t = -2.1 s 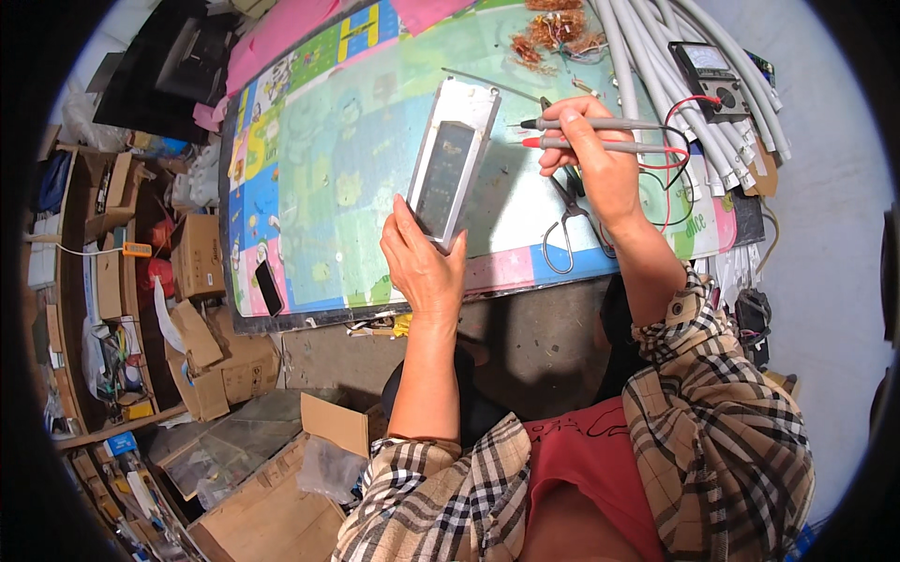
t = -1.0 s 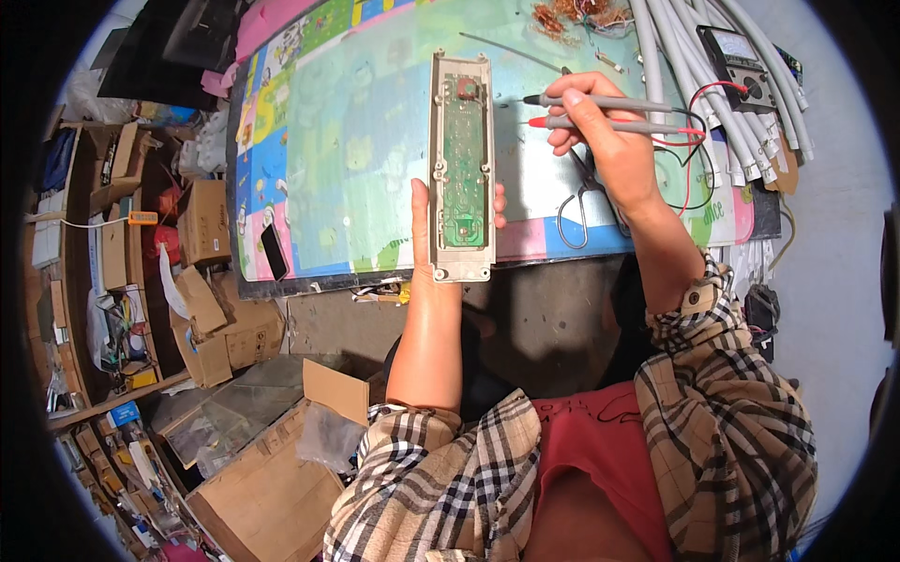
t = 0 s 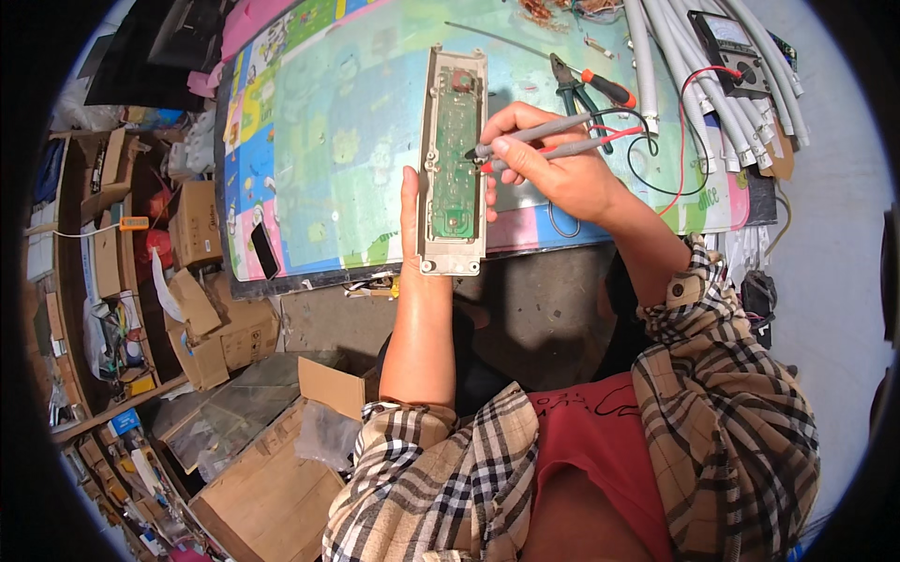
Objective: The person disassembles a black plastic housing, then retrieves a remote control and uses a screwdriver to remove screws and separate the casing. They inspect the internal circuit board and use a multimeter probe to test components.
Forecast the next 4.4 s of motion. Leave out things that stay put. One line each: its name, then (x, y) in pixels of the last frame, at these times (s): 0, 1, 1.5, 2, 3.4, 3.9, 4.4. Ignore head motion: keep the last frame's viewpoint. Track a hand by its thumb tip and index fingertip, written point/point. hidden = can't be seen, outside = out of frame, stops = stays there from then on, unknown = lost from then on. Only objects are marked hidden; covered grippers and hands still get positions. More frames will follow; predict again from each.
grey plastic panel housing with green circuit board: (454, 159) (464, 161) (447, 163) (442, 174) (433, 164) (439, 156) (458, 155)
pair of red and black multimeter probes: (541, 142) (608, 134) (470, 161) (415, 208) (515, 132) (547, 126) (590, 73)
left hand: (395, 168)/(469, 152) (404, 169)/(472, 167) (406, 164)/(461, 160) (401, 161)/(446, 154) (380, 173)/(453, 149) (394, 183)/(464, 155) (440, 196)/(484, 174)
right hand: (497, 144)/(494, 149) (491, 167)/(488, 169) (505, 131)/(497, 138) (496, 147)/(492, 153) (519, 108)/(505, 105) (508, 122)/(508, 117) (539, 86)/(540, 93)

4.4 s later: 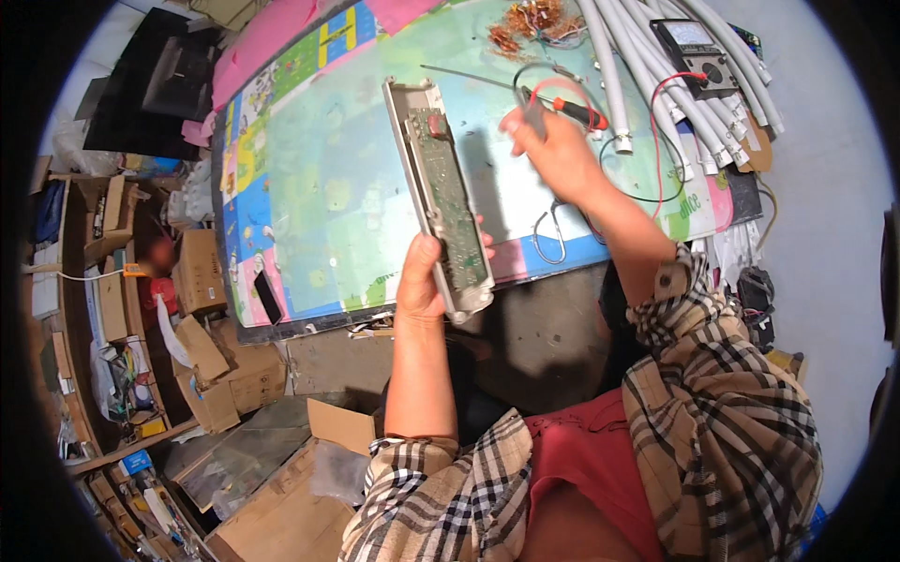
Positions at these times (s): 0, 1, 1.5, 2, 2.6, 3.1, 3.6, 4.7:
grey plastic panel housing with green circuit board: (440, 198) (400, 221) (382, 217) stops
pair of red and black multimeter probes: (532, 119) (620, 141) (651, 151) stops
long screwdriver with orange and black handle: (523, 91) (531, 89) (532, 66) (592, 66) (541, 115) (534, 128) (533, 128) (544, 146)
left hand: (426, 238)/(468, 213) (372, 236)/(403, 221) (399, 234)/(393, 229) (365, 229)/(330, 210) (365, 236)/(321, 213) stops
right hand: (509, 123)/(513, 129) (594, 113)/(592, 101) (603, 85)/(612, 77) (648, 38)/(661, 37) (729, 53)/(707, 29) (729, 57)/(700, 31) (731, 56)/(700, 32) (741, 79)/(714, 65)

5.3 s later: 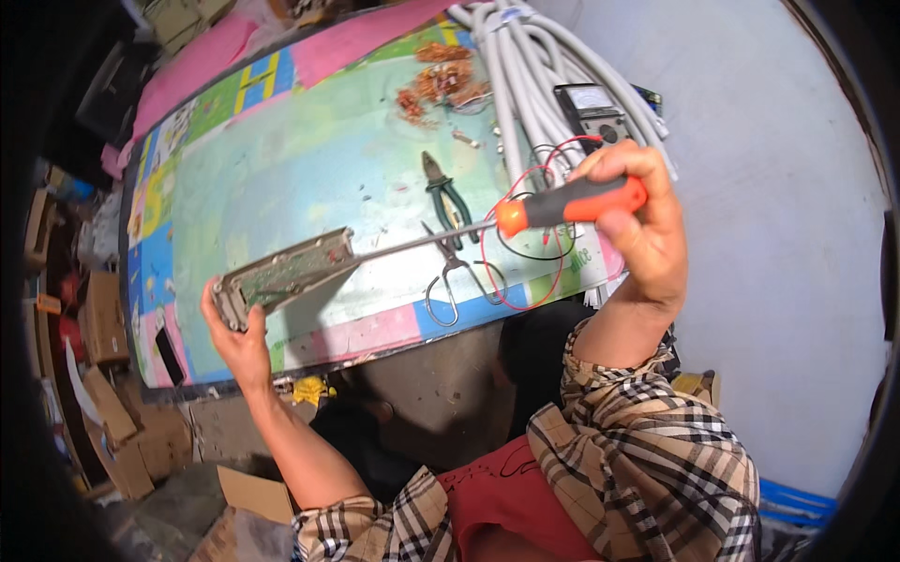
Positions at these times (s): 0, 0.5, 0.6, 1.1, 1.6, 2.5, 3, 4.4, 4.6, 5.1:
long screwdriver with orange and black handle: (457, 232) (464, 219) (453, 212) (441, 219) (450, 220) (432, 199) (434, 191) (425, 198) (425, 198) (429, 206)
left hand: (253, 308)/(219, 279) (248, 307)/(214, 281) (247, 308)/(213, 283) (260, 306)/(225, 278) (259, 301)/(222, 274) (258, 290)/(223, 276) (249, 298)/(223, 271) (250, 292)/(240, 288) stops
right hand: (609, 214)/(596, 168) (586, 198)/(567, 160) (567, 172)/(554, 157) (598, 149)/(571, 140) (636, 190)/(635, 106) (615, 118)/(587, 75) (600, 130)/(588, 124) (572, 133)/(564, 128) (563, 135)/(557, 136) (579, 169)/(570, 137)

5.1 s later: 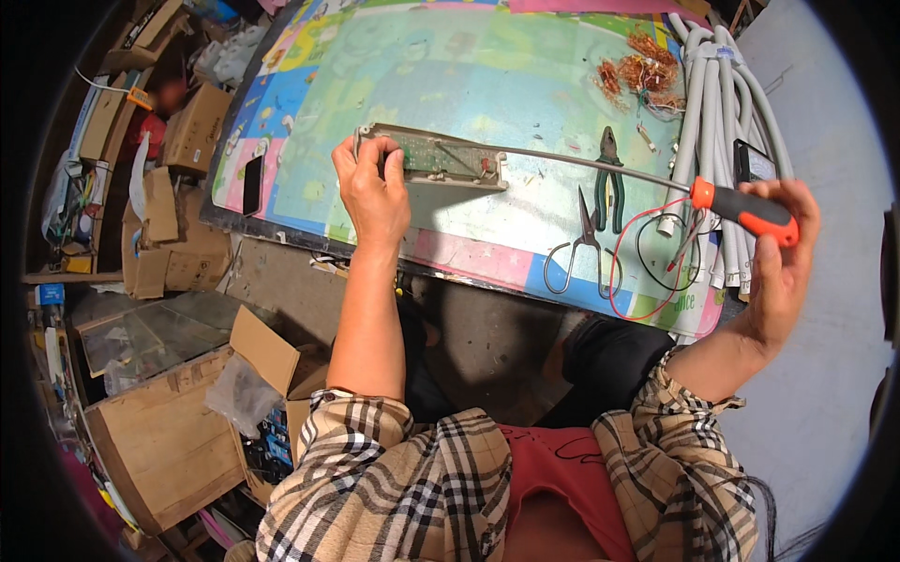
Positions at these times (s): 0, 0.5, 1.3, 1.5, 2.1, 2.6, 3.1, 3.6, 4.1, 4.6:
long screwdriver with orange and black handle: (630, 173) (629, 162) (625, 163) (633, 162) (627, 157) (617, 156) (635, 155) (628, 153) (631, 170) (631, 171)
right hand: (768, 221)/(769, 190) (761, 185)/(744, 172) (753, 182)/(747, 155) (763, 190)/(768, 148) (766, 181)/(748, 164) (762, 186)/(751, 171) (776, 197)/(776, 154) (768, 182)/(762, 157) (766, 178)/(758, 180) (763, 176)/(757, 178)

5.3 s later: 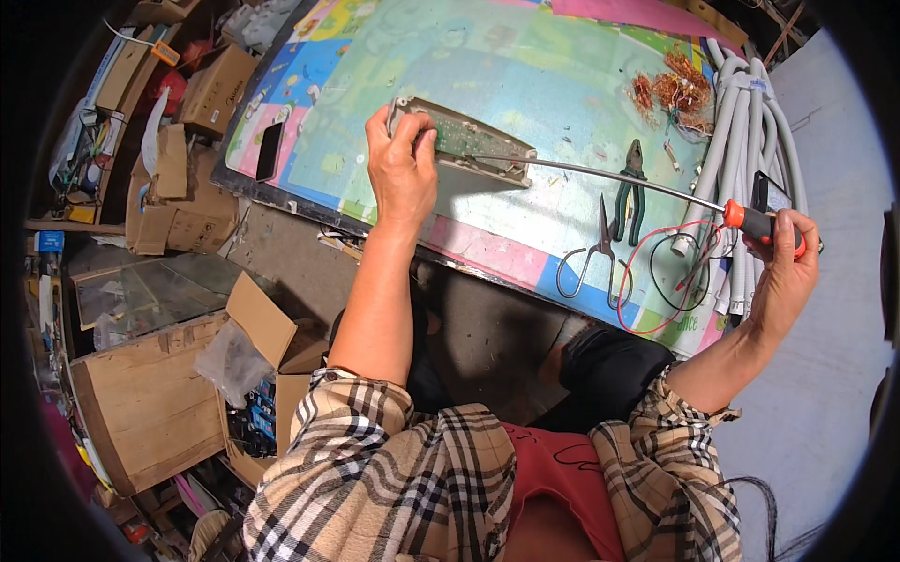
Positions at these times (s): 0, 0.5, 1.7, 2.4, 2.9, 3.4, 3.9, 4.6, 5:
long screwdriver with orange and black handle: (661, 188) (659, 196) (653, 201) (649, 191) (641, 186) (651, 197) (654, 195) (655, 197) (675, 200)
right hand: (786, 213)/(780, 214) (788, 228)/(775, 232) (785, 249)/(780, 237) (771, 228)/(761, 217) (767, 216)/(758, 218) (785, 241)/(786, 207) (785, 248)/(797, 200) (776, 252)/(799, 200) (785, 234)/(788, 226)

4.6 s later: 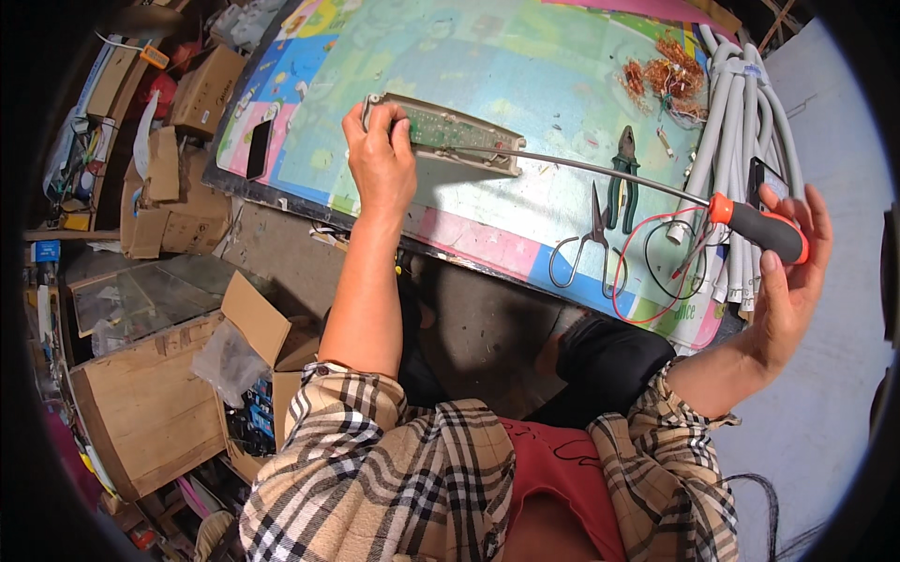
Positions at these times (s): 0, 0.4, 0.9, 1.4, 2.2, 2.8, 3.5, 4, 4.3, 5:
long screwdriver with orange and black handle: (647, 183) (669, 186) (664, 174) (656, 178) (658, 175) (653, 178) (652, 172) (655, 186) (654, 176) (660, 170)
left hand: (403, 124)/(399, 114) (400, 124)/(397, 115) (400, 125)/(396, 117) (400, 125)/(398, 116) (425, 118)/(423, 107) (426, 117)/(424, 105) (428, 118)/(425, 105) stops
right hand: (776, 240)/(800, 186) (785, 221)/(788, 212) (773, 211)/(776, 206) (763, 206)/(767, 203) (769, 204)/(764, 223) (775, 200)/(762, 217) (789, 193)/(766, 184) (718, 233)/(707, 220) (690, 198)/(699, 206) (665, 174)/(677, 173)

